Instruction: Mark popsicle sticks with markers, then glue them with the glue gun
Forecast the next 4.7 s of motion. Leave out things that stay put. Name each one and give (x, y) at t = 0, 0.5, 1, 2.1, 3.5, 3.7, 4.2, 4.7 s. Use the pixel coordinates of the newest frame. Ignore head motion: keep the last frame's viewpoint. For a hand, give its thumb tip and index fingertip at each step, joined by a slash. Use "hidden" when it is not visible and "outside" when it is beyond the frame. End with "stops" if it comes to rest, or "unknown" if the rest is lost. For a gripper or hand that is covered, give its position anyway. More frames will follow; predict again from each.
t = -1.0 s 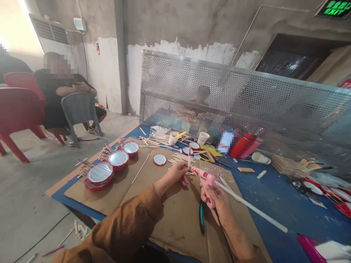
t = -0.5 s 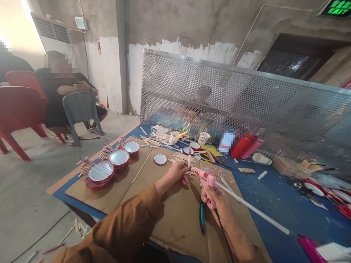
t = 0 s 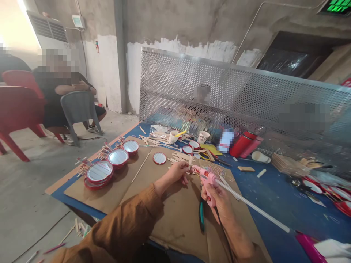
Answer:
pink glue gun: (208, 179) (211, 179) (213, 178) (212, 178) (211, 179) (219, 181) (262, 208) (251, 203)
left hand: (191, 169)/(192, 170) (193, 171)/(192, 171) (191, 172)/(193, 173) (194, 172)/(193, 172) (191, 167)/(191, 168) (190, 169)/(190, 169) (192, 173)/(190, 173) (192, 180)/(187, 181)
right hand: (205, 182)/(202, 184) (207, 181)/(203, 182) (209, 180)/(209, 187) (209, 181)/(207, 184) (211, 183)/(204, 182) (220, 184)/(211, 182) (256, 210)/(257, 208) (239, 198)/(235, 201)

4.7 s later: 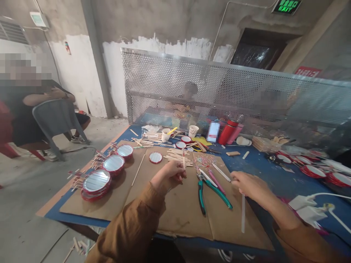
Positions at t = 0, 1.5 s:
pink glue gun: (240, 182) (251, 193)
popsicle stick piece with red marks: (184, 160) (180, 181)
left hand: (189, 172)/(185, 174) (176, 194)/(173, 199)
right hand: (231, 180)/(228, 183) (188, 168)/(183, 167)

